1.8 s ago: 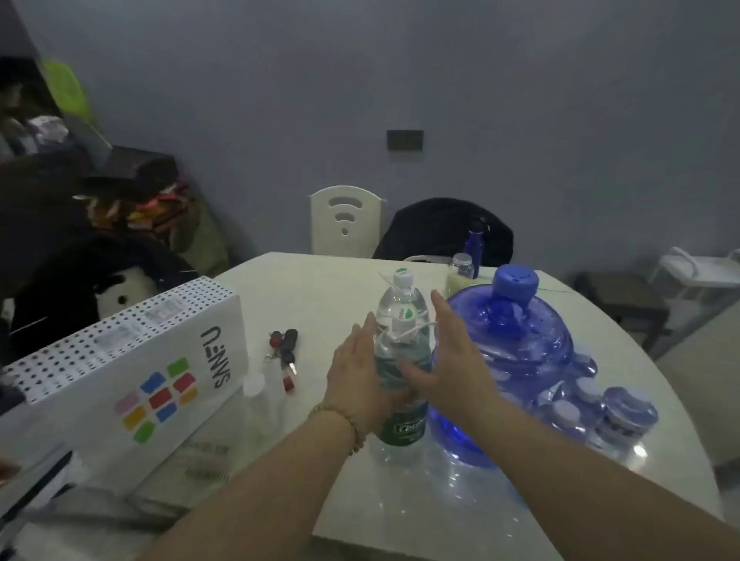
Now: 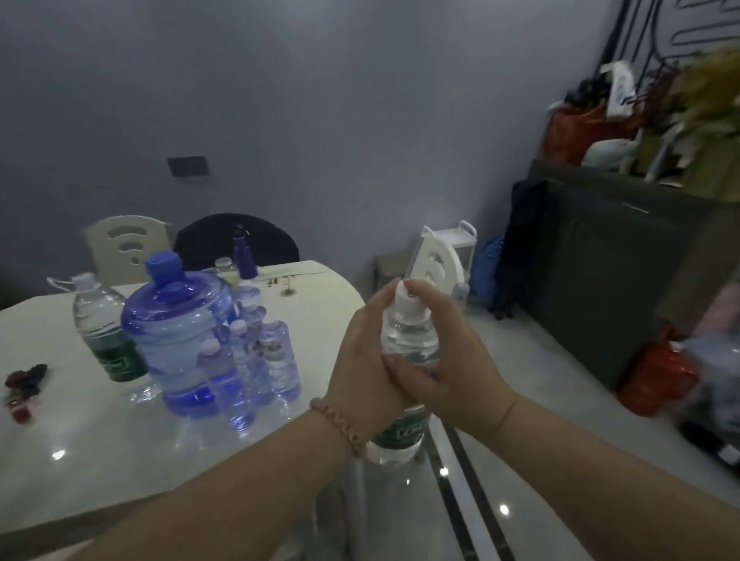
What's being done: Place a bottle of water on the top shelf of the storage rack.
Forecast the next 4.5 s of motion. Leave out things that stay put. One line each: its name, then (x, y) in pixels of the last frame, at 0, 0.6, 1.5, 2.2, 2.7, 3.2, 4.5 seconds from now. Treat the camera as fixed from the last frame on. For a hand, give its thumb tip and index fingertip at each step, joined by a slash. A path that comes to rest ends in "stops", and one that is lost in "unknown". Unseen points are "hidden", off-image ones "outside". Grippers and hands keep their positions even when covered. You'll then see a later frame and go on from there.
large clear water bottle with green label: (404, 379) (553, 299) (506, 224) (475, 211) (454, 213) (449, 218) (453, 230)
left hand: (434, 346)/(408, 289) (584, 293)/(566, 239) (524, 215)/(512, 188) (485, 204)/(478, 189) (464, 214)/(464, 201) (461, 216)/(456, 202) (461, 212)/(445, 218)
right hand: (385, 351)/(400, 280) (555, 281)/(562, 236) (510, 209)/(510, 186) (478, 180)/(472, 189) (463, 193)/(454, 198) (458, 208)/(451, 201) (460, 209)/(459, 213)

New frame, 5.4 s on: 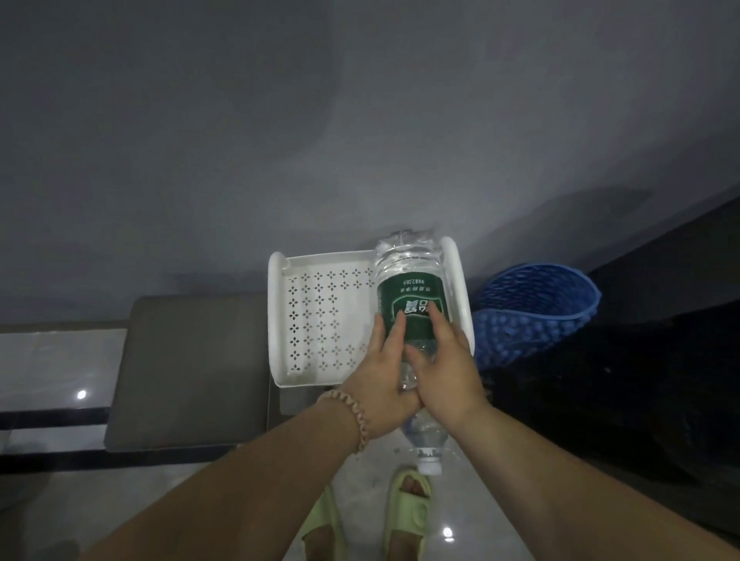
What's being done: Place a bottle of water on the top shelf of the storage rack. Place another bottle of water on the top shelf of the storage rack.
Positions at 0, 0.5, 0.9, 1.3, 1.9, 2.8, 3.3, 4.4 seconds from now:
left hand: (430, 388)/(400, 304) (422, 392)/(396, 309) (411, 387)/(401, 301) (312, 465)/(307, 367) unknown
right hand: (405, 339)/(431, 297) (403, 342)/(429, 299) (414, 367)/(435, 306) (377, 454)/(402, 358) unknown

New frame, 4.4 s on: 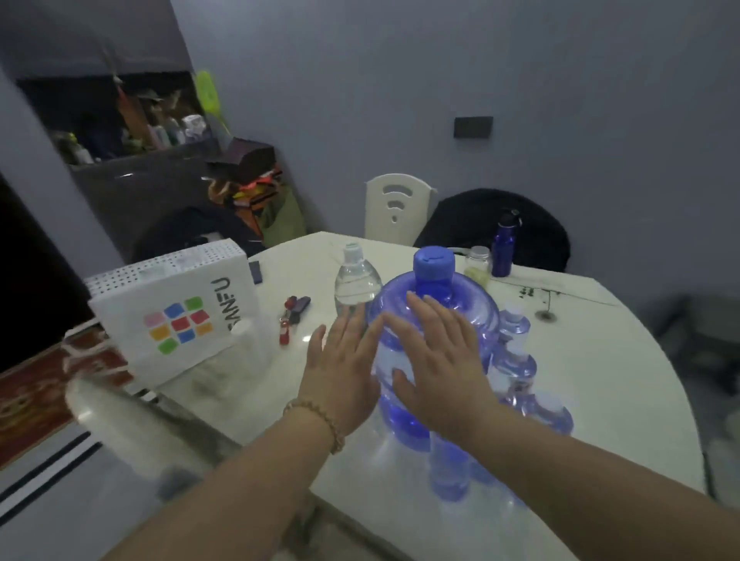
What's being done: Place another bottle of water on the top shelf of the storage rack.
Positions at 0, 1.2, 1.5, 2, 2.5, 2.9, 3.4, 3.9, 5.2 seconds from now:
large clear water bottle with green label: (357, 301) (309, 358) (308, 403) (318, 431) (321, 421) (320, 422) (299, 410) outside hidden
left hand: (373, 370)/(377, 310) (317, 387)/(313, 367) (283, 473)/(295, 440) (320, 421)/(333, 394) (343, 402)/(325, 368) (337, 398)/(317, 370) (318, 377)/(298, 347) (572, 535)/(468, 379) unknown
right hand: (393, 377)/(390, 314) (297, 389)/(299, 317) (303, 468)/(291, 429) (315, 520)/(288, 496) (281, 463)/(334, 395) (286, 462)/(341, 401) (265, 458)/(314, 373) outside unknown

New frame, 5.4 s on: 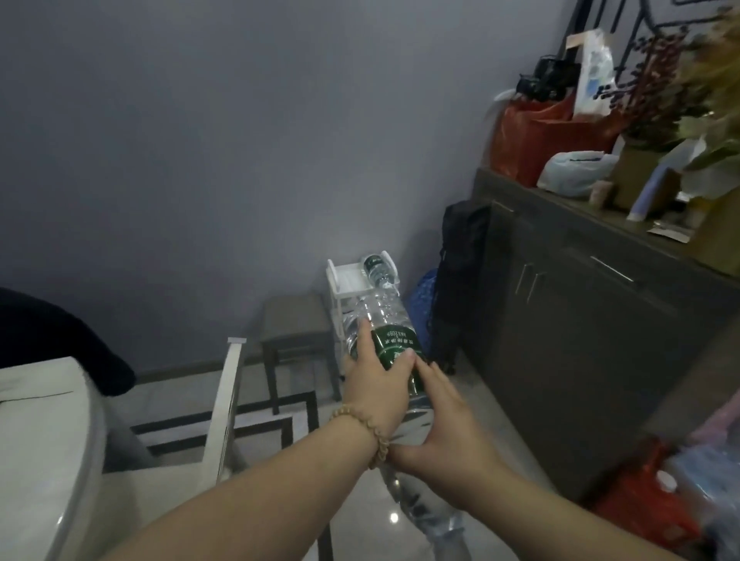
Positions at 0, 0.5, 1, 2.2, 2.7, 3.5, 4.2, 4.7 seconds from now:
large clear water bottle with green label: (402, 393) (370, 297) (367, 266) (352, 276) stops
left hand: (410, 345)/(365, 309) (371, 264)/(344, 250) (366, 242)/(347, 238) (353, 259)/(342, 254) (355, 262)/(345, 254) (353, 265)/(349, 258) (363, 256)/(354, 238) (364, 254)/(354, 227)
right hand: (373, 451)/(413, 344) (357, 294)/(374, 260) (363, 253)/(368, 237) (343, 272)/(356, 256) (342, 278)/(357, 254) (348, 280)/(358, 258) (366, 255)/(368, 237) (368, 258)/(372, 230)

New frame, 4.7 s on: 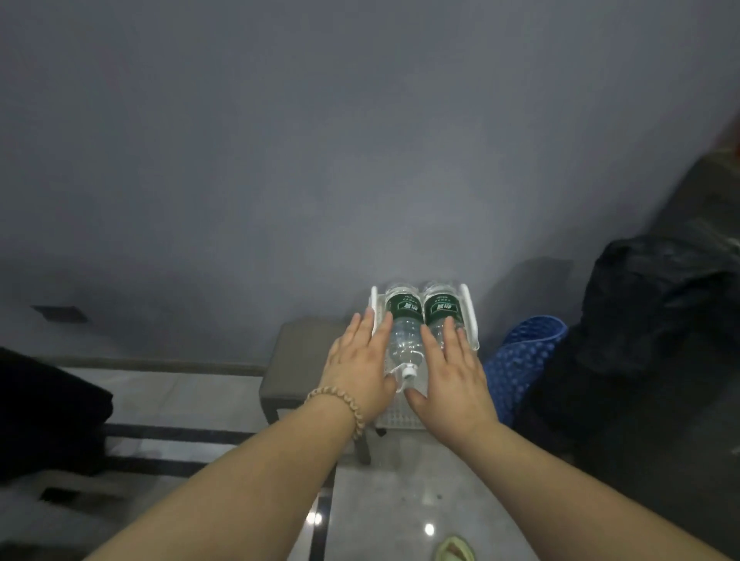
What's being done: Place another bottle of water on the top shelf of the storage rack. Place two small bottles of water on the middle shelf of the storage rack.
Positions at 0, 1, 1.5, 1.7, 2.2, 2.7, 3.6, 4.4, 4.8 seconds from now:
right hand: (404, 382)/(426, 318) outside unknown

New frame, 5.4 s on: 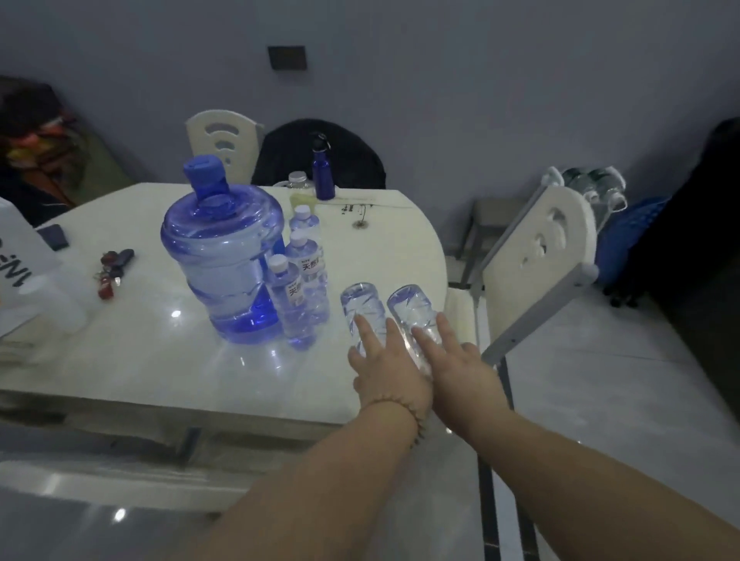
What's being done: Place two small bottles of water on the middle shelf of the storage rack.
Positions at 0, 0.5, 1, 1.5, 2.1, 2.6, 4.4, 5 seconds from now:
small bluish water bottle: (367, 322) (637, 268) (706, 227) (664, 192) (616, 191) (578, 221) (542, 227) (547, 226)
small bluish water bottle: (419, 322) (710, 274) outside (718, 202) (649, 194) (601, 228) (555, 227) (555, 229)
left hand: (414, 368)/(386, 314) (723, 350)/(704, 268) outside (695, 221)/(697, 183) (648, 201)/(639, 179) (598, 228)/(592, 210) (557, 229)/(553, 225) (558, 236)/(557, 224)
right hand: (426, 376)/(418, 318) (736, 346)/outside outside (734, 225)/(735, 191) (667, 202)/(662, 180) (608, 231)/(607, 215) (560, 232)/(556, 226) (561, 244)/(558, 231)

